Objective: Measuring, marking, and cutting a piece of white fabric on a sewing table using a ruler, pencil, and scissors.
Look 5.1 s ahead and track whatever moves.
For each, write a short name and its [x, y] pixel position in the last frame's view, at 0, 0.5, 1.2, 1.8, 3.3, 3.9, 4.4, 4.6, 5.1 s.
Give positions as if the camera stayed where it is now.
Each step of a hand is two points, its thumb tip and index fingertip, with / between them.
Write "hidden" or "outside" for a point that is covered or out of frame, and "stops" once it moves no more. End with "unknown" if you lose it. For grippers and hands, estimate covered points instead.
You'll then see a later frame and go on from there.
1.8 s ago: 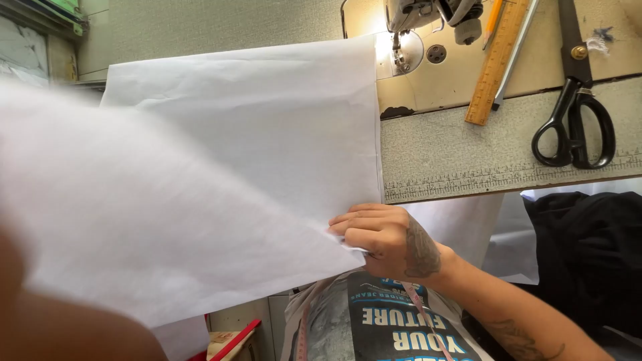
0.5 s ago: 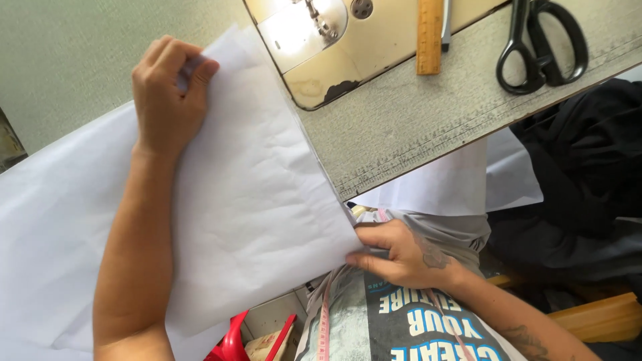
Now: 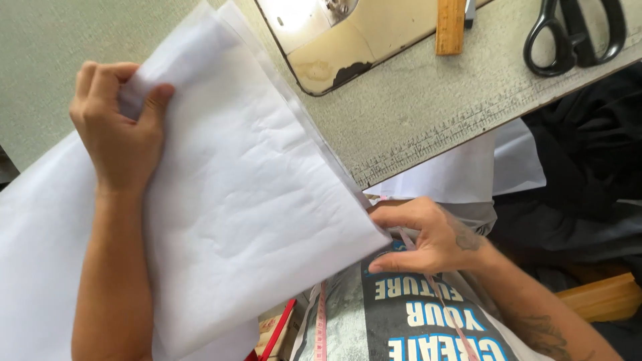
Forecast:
large white fabric: [201, 191] [194, 185] [202, 198] [203, 188] [232, 176] [217, 175] [170, 133] [129, 125] [126, 155]
left hand: [169, 80]/[140, 78] [187, 68]/[168, 59] [219, 68]/[216, 54] [196, 54]/[184, 47] [190, 59]/[170, 58] [184, 50]/[158, 55] [150, 6]/[105, 33] outside outside/[121, 3]
right hand: [368, 264]/[360, 236] [366, 239]/[377, 244] [367, 234]/[367, 242] [370, 247]/[359, 244] [382, 243]/[381, 232] [367, 224]/[393, 236] [317, 215]/[343, 210] [298, 197]/[285, 167] [311, 208]/[298, 176]

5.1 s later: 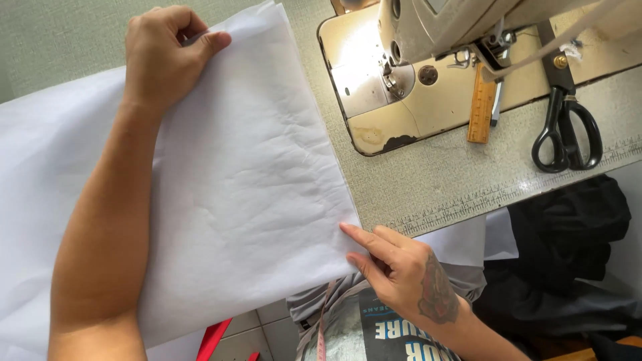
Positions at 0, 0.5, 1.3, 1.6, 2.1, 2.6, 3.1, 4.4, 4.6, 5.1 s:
large white fabric: [181, 180] [196, 183] [123, 195] [128, 205] [117, 208] [124, 192] [185, 201] [206, 161] [204, 159] [193, 161]
left hand: [227, 35]/[203, 48] [235, 18]/[211, 28] [216, 65]/[182, 16] [48, 148]/[30, 107] [125, 239]/[82, 196] [80, 275]/[40, 248] [321, 249]/[305, 202] [265, 244]/[245, 205] [265, 246]/[248, 207] [248, 249]/[226, 211]
right hand: [351, 256]/[344, 224] [352, 249]/[348, 231] [237, 155]/[225, 83] [237, 154]/[228, 83] [238, 154]/[226, 83] [235, 149]/[227, 82] [347, 143]/[339, 146] [370, 224]/[378, 223] [371, 235]/[376, 226] [361, 235]/[369, 240]

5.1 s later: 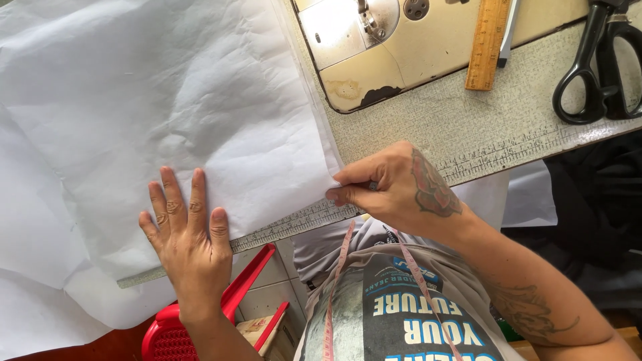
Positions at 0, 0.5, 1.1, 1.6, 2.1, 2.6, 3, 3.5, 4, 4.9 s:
large white fabric: [140, 120] [144, 132] [139, 141] [146, 133] [122, 145] [135, 153] [135, 154] [124, 153] [124, 160] [158, 151]
left hand: [219, 210]/[198, 172] [92, 273]/[102, 281] [107, 271]/[113, 277] [100, 276]/[105, 277] [263, 93]/[250, 35] outside outside outside outside unknown
right hand: [328, 197]/[337, 202] [331, 201]/[341, 198] [328, 201]/[349, 201] [333, 202]/[361, 203] [333, 209]/[359, 217] [308, 205]/[291, 156] [308, 207]/[292, 157] [311, 206]/[294, 156] [316, 207]/[299, 158] [352, 237]/[339, 220]

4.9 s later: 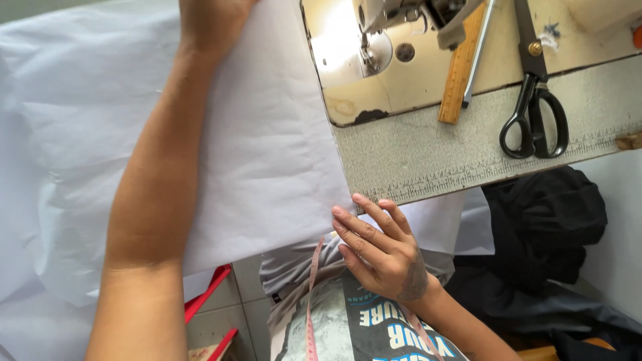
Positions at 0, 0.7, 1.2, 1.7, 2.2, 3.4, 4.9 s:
large white fabric: [171, 140] [149, 151] [161, 159] [174, 149] [179, 164] [183, 135] [179, 153]
right hand: [343, 242]/[333, 225] [363, 240]/[339, 229] [364, 244]/[340, 232] [369, 243]/[352, 230] [457, 221]/[446, 216] [421, 222]/[436, 196] [335, 191]/[330, 162]

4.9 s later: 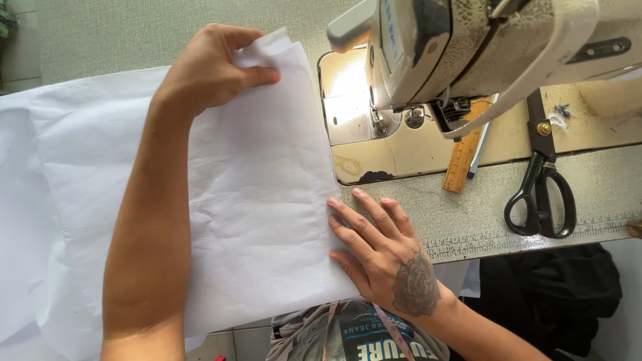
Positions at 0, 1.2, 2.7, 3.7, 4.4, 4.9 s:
large white fabric: [186, 196] [219, 166] [210, 178] [217, 170] stops
left hand: [278, 76]/[270, 74] [356, 40]/[343, 17] [347, 140]/[353, 140] [376, 137]/[386, 132] [363, 130]/[369, 135] [381, 238]/[405, 227]
right hand: [331, 251]/[330, 220] [380, 224]/[382, 200] [412, 125]/[405, 128] [422, 183]/[413, 194] [398, 147]/[393, 151] [383, 301]/[396, 310]

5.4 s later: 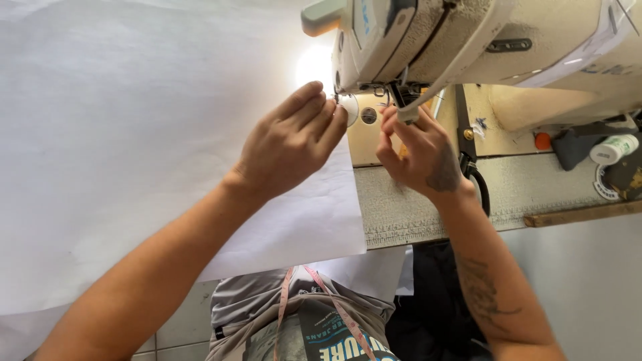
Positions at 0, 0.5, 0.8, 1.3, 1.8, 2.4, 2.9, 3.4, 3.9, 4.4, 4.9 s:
black tailor scissors: [467, 155] [467, 155] [467, 155] [467, 155] [467, 155] [467, 155] [467, 155] [467, 155] [465, 164] [436, 257] [397, 232]
left hand: [341, 110]/[340, 110] [341, 130]/[348, 131] [361, 176]/[360, 173] [345, 146]/[355, 142] [336, 144]/[353, 140] [336, 110]/[345, 109] [340, 120]/[348, 116] [368, 223]/[367, 230] [327, 131]/[327, 139] stops
right hand: [389, 132]/[390, 136] [367, 150]/[368, 156] [390, 187]/[393, 193] [399, 158]/[405, 168] [415, 136]/[419, 142] [389, 105]/[394, 101] [379, 159]/[387, 166] [441, 281]/[443, 287] [449, 207]/[469, 188] [485, 306]/[442, 284] [412, 275]/[399, 271]

